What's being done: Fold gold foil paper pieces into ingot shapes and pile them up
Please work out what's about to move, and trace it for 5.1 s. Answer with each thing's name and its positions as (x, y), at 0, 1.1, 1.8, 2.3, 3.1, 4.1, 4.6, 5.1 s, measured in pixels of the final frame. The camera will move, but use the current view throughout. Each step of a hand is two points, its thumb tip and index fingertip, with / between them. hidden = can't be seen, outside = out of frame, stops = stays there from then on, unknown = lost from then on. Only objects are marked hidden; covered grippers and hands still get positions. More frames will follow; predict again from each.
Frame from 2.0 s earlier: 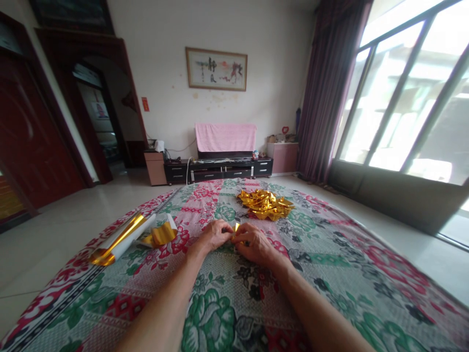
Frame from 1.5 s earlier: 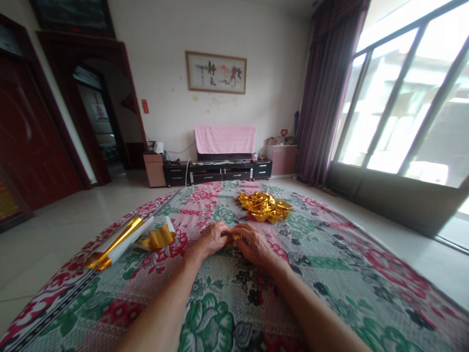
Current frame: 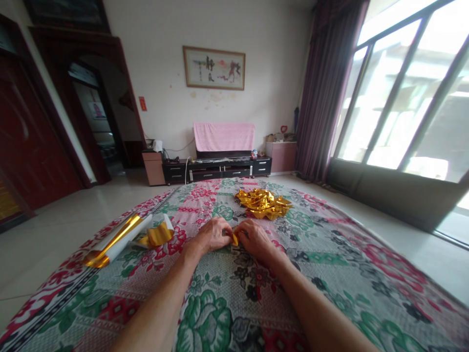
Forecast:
right hand: (242, 232)/(237, 235) (240, 233)/(234, 231) (242, 231)/(236, 235) (241, 231)/(237, 235) (238, 235)/(237, 241) (241, 243)/(232, 242) (240, 240)/(232, 241) (238, 241)/(235, 241)

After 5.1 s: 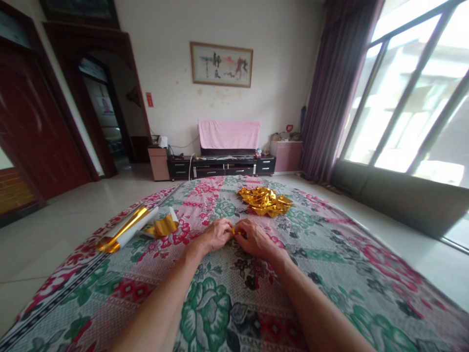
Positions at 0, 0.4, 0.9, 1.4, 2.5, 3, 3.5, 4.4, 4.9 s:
left hand: (232, 233)/(234, 237) (224, 230)/(234, 232) (229, 230)/(235, 234) (229, 230)/(235, 234) (230, 230)/(234, 233) (230, 231)/(234, 232) (229, 230)/(235, 233) (221, 228)/(234, 222) (227, 229)/(235, 218)

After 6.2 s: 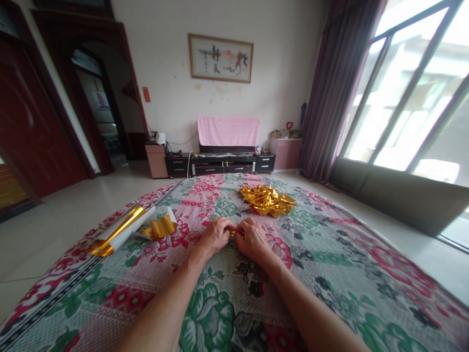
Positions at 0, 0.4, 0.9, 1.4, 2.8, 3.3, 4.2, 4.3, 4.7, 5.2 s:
right hand: (239, 233)/(237, 235) (239, 233)/(237, 235) (245, 234)/(236, 234) (244, 234)/(237, 234) (248, 227)/(242, 222) (248, 229)/(242, 223) (246, 231)/(240, 230) (246, 232)/(239, 234) (243, 232)/(238, 237) (243, 238)/(236, 239)

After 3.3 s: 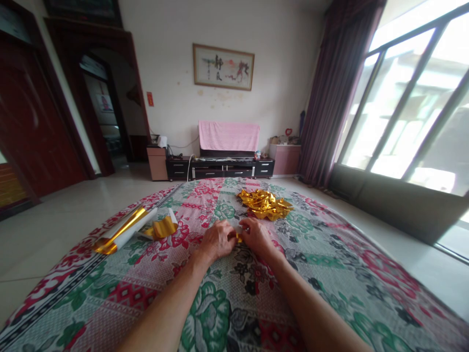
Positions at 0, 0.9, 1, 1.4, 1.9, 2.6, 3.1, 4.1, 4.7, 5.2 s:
right hand: (246, 232)/(240, 226) (243, 233)/(238, 232) (243, 234)/(237, 236) (241, 234)/(236, 238) (240, 240)/(234, 240) (237, 238)/(235, 241) (243, 234)/(236, 237) stops

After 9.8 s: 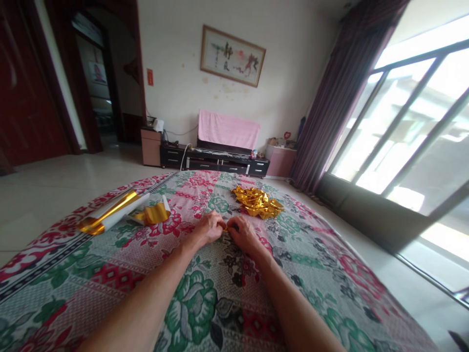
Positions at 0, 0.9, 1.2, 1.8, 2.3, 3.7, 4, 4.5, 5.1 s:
left hand: (220, 226)/(225, 228) (219, 226)/(226, 218) (219, 227)/(224, 224) (221, 228)/(224, 231) (224, 224)/(227, 228) (222, 222)/(227, 220) stops

